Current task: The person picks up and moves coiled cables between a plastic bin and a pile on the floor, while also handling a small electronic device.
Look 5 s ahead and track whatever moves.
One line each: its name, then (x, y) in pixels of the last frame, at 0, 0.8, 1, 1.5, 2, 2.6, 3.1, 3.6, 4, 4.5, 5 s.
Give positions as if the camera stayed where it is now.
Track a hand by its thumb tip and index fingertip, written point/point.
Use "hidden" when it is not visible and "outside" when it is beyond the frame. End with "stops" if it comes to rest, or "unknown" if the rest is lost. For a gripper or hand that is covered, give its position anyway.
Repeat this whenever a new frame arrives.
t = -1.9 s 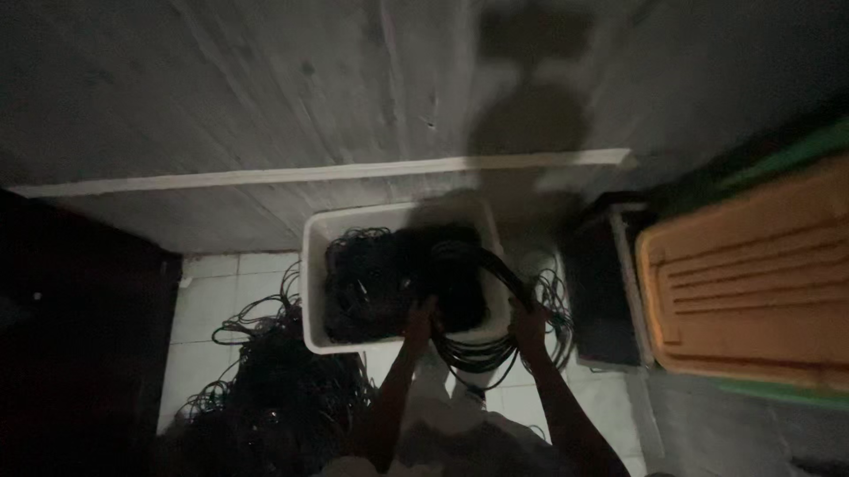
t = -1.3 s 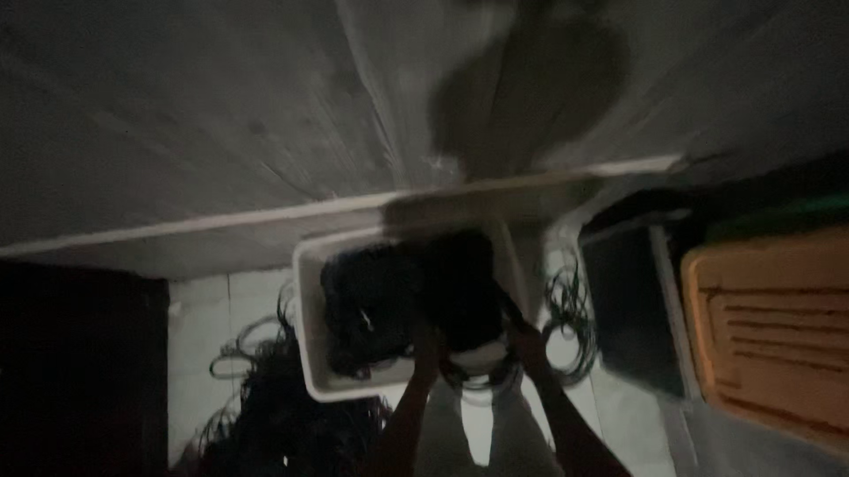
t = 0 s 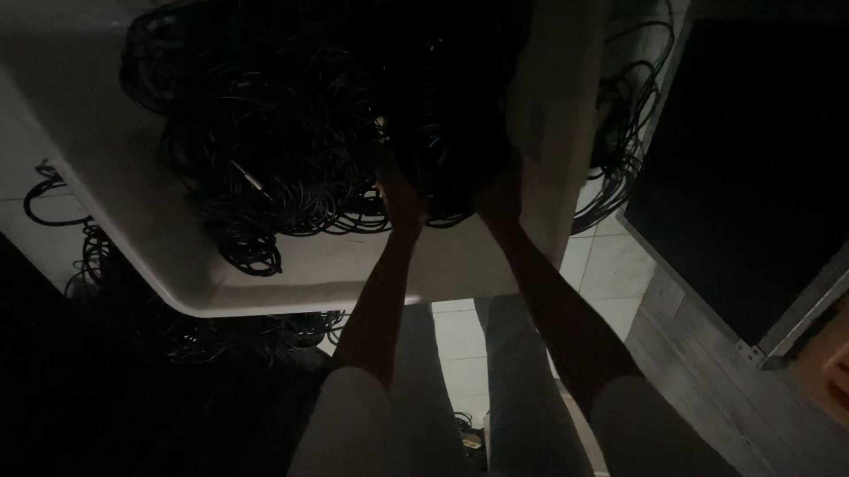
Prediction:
coiled black cable: (454, 156) (450, 169) (450, 172) (464, 229) hidden hidden hidden hidden hidden hidden hidden
loosely coiled black cable: (616, 148) (616, 148) (616, 148) (616, 148) (616, 148) (616, 148) (616, 148) (616, 148) (616, 148) (661, 408) (637, 382)
left hand: (421, 172)/(403, 148) (428, 179)/(410, 151) (428, 179)/(412, 152) (469, 257)/(463, 228) (649, 412)/(660, 351) outside outside outside/(655, 474) (597, 456)/(613, 429) (584, 455)/(597, 426) (586, 462)/(596, 433)
right hand: (475, 168)/(493, 148) (450, 176)/(494, 141) (445, 176)/(487, 142) (480, 250)/(498, 216) (653, 416)/(737, 389) outside outside outside (602, 453)/(631, 447) (592, 446)/(619, 434) (566, 438)/(574, 434)

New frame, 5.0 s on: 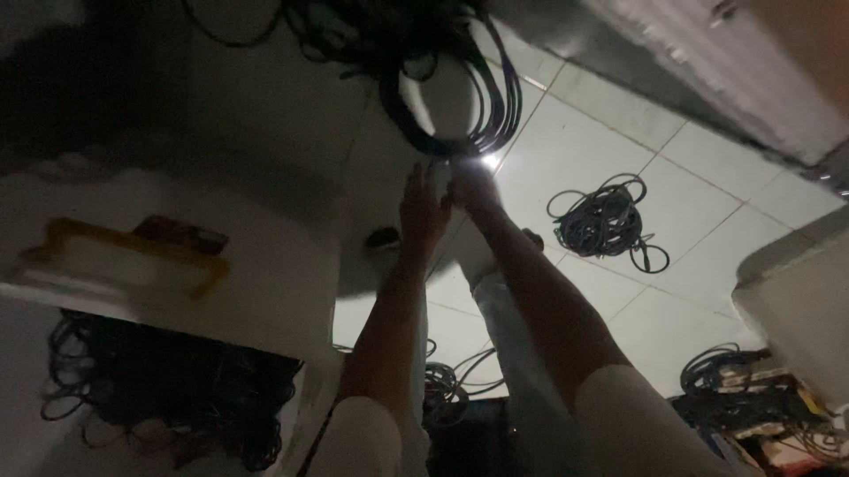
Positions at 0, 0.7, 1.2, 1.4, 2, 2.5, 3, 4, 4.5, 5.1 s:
loosely coiled black cable: (431, 69) (444, 77) (482, 171) (513, 202) outside outside outside outside (553, 449) outside
left hand: (454, 190)/(429, 164) (441, 207)/(437, 171) (464, 209)/(454, 190) (484, 225)/(468, 207) outside/(449, 413) (456, 432)/(484, 401) (436, 465)/(497, 419) outside (463, 420)/(509, 420) (463, 367)/(431, 313)
right hand: (455, 185)/(459, 172) (444, 212)/(443, 181) (468, 235)/(463, 217) (501, 264)/(500, 244) unknown

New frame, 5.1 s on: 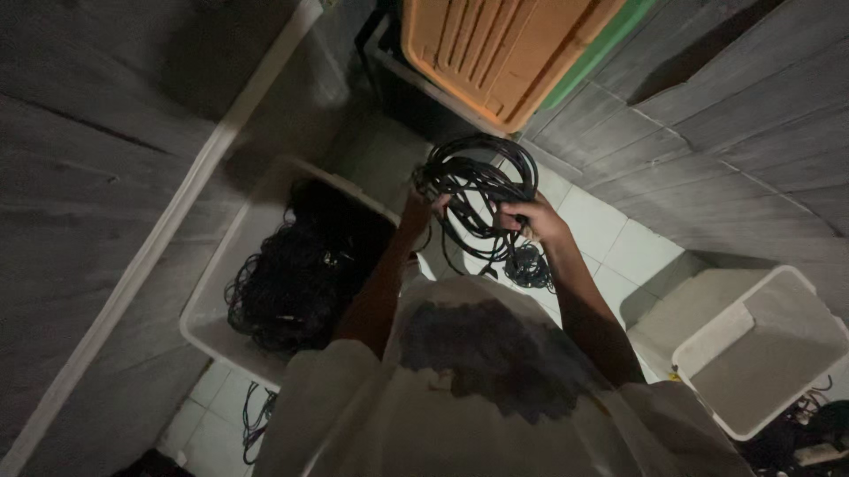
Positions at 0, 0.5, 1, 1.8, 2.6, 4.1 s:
loosely coiled black cable: (480, 196) (470, 198) (465, 207) (475, 205) (473, 206) (454, 202)
left hand: (451, 193)/(441, 195) (411, 171)/(439, 170) (404, 167)/(447, 167) (448, 196)/(444, 198) (441, 216)/(439, 210) (445, 195)/(460, 197)
right hand: (505, 208)/(500, 209) (496, 218)/(490, 209) (475, 221)/(475, 204) (529, 191)/(501, 196) (505, 208)/(513, 211) (480, 209)/(477, 211)

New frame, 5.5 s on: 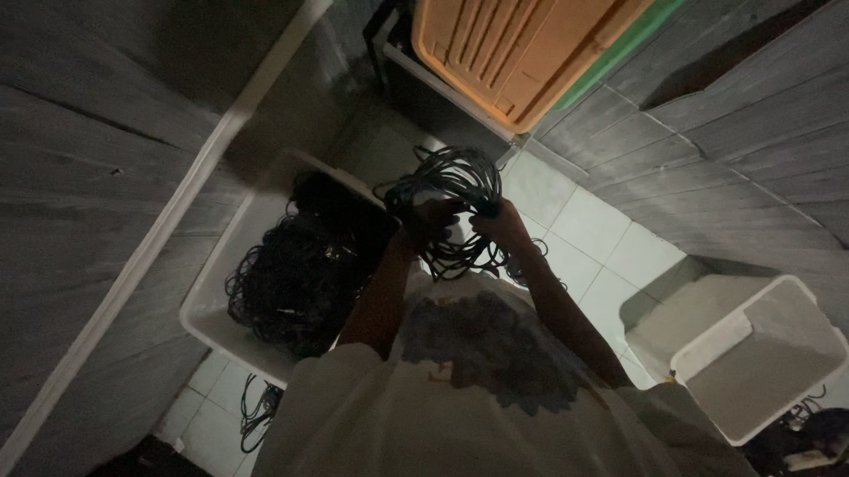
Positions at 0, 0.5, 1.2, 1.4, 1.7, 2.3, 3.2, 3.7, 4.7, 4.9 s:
loosely coiled black cable: (448, 205) (462, 203) (459, 209) (457, 216) (469, 215) (417, 235) (279, 244) (248, 208) (321, 233) (328, 234)
left hand: (453, 210)/(456, 206) (440, 212)/(455, 204) (441, 220)/(444, 213) (433, 222)/(436, 217) (432, 224)/(435, 227) (391, 253)/(391, 265) (274, 273)/(255, 260) (244, 229)/(242, 225) (319, 250)/(310, 253) (326, 250)/(322, 254)
right hand: (473, 220)/(476, 210) (484, 205)/(485, 208) (477, 222)/(475, 221) (475, 229)/(473, 228) (500, 215)/(496, 212) (440, 224)/(445, 226) (289, 228)/(303, 231) (258, 194)/(271, 203) (325, 225)/(333, 224) (328, 225)/(334, 223)

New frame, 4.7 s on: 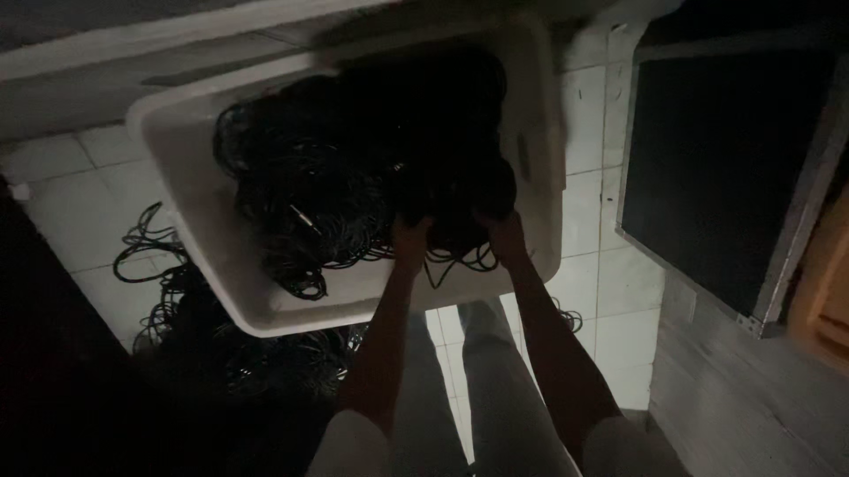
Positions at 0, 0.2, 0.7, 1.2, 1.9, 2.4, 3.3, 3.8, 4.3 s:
left hand: (431, 217)/(416, 200) (431, 209)/(419, 199) (463, 226)/(438, 196) (444, 240)/(431, 213) (465, 265)/(460, 239) (568, 368)/(590, 311) unknown
right hand: (474, 210)/(482, 215) (473, 206)/(479, 205) (461, 222)/(481, 215) (447, 235)/(477, 213) (464, 271)/(499, 237) (636, 358)/(695, 312) outside outside outside

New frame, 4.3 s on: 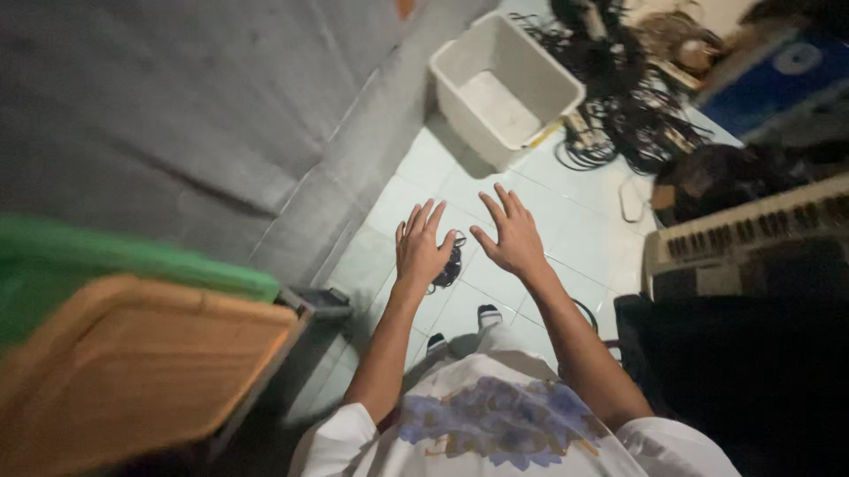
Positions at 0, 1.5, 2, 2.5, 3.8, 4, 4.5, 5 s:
small black cable bundle: (447, 264) (447, 264) (426, 260) (435, 260) (420, 215) (421, 207) (464, 236) (410, 276)
left hand: (454, 234)/(442, 203) (435, 240)/(425, 224) (424, 259)/(415, 246) (421, 263)/(413, 259) (470, 224)/(448, 195) (442, 204)/(427, 199) (450, 231)/(435, 215) (388, 285)/(364, 286)
right hand: (473, 230)/(483, 193) (450, 230)/(451, 213) (434, 254)/(429, 237) (427, 266)/(430, 265) (491, 180)/(503, 200) (488, 167)/(505, 182) (438, 210)/(467, 221) (388, 323)/(427, 306)

